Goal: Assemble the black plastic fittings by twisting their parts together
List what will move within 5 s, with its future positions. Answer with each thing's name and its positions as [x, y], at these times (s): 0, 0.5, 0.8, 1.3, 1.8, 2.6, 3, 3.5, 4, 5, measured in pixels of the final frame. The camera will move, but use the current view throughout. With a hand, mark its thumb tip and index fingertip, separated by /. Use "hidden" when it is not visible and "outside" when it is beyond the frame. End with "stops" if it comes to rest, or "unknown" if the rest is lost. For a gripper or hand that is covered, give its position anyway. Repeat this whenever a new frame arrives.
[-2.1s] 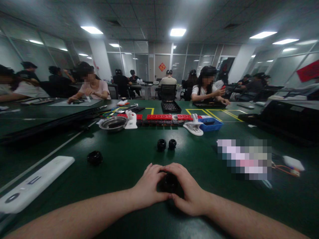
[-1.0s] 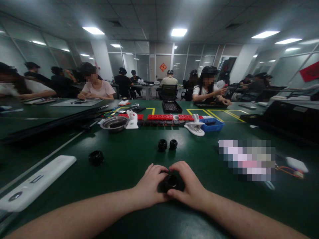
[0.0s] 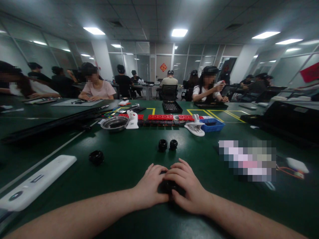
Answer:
left hand: [171, 199]/[174, 178] [171, 199]/[174, 177] [171, 199]/[173, 179] [172, 199]/[173, 180] [171, 200]/[174, 179] [173, 199]/[173, 181] [174, 200]/[174, 179] [174, 200]/[174, 178] [165, 171]/[165, 176] [173, 203]/[172, 177]
right hand: [173, 193]/[165, 179] [174, 195]/[163, 180] [169, 195]/[167, 178] [170, 193]/[168, 175] [173, 193]/[167, 178] [172, 191]/[169, 171] [177, 196]/[169, 169] [178, 198]/[168, 171] [176, 191]/[173, 166] [174, 183]/[173, 165]

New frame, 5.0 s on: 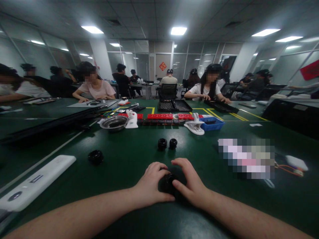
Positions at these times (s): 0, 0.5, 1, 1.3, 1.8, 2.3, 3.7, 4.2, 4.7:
right hand: [174, 181]/[172, 164] [172, 193]/[169, 168] [170, 190]/[169, 171] [174, 193]/[168, 169] [174, 190]/[168, 169] [172, 193]/[167, 170] [173, 192]/[170, 163] [173, 190]/[171, 162] [175, 185]/[170, 165]

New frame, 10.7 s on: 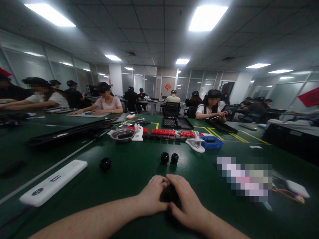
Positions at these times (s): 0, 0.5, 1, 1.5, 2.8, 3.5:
right hand: [174, 203]/[168, 179] [172, 201]/[170, 176] [171, 199]/[171, 176] [172, 197]/[171, 178] [173, 200]/[170, 176] [176, 201]/[168, 180]

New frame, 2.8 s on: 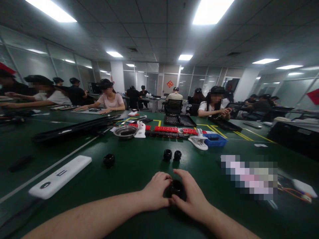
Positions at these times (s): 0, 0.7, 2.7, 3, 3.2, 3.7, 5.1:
black plastic fitting: [175, 190] [176, 190] [144, 156] [148, 157] [151, 159] [178, 191] [176, 194]
left hand: [175, 202]/[175, 188] [174, 202]/[176, 185] [150, 164]/[151, 155] [153, 159]/[156, 155] [160, 162]/[162, 158] [180, 208]/[181, 194] [175, 210]/[176, 190]
right hand: [177, 196]/[174, 173] [180, 197]/[173, 177] [138, 161]/[138, 146] [142, 162]/[145, 145] [148, 164]/[147, 150] [181, 197]/[177, 180] [179, 202]/[174, 181]

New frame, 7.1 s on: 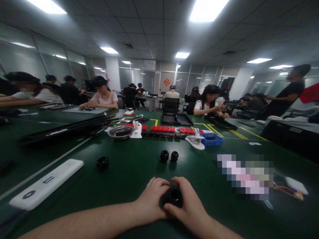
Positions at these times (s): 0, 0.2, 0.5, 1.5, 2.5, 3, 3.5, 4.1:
black plastic fitting: [172, 198] [171, 198] [174, 198] [172, 198] [171, 198] [173, 198] [167, 183] [174, 188]
left hand: [172, 216]/[173, 193] [170, 213]/[173, 192] [170, 215]/[174, 195] [170, 213]/[172, 192] [170, 216]/[172, 193] [170, 214]/[173, 195] [169, 193]/[174, 184] [170, 196]/[173, 187]
right hand: [171, 205]/[170, 182] [174, 205]/[169, 184] [172, 203]/[170, 181] [170, 205]/[169, 182] [172, 205]/[169, 181] [172, 205]/[170, 181] [173, 192]/[170, 173] [180, 197]/[174, 177]

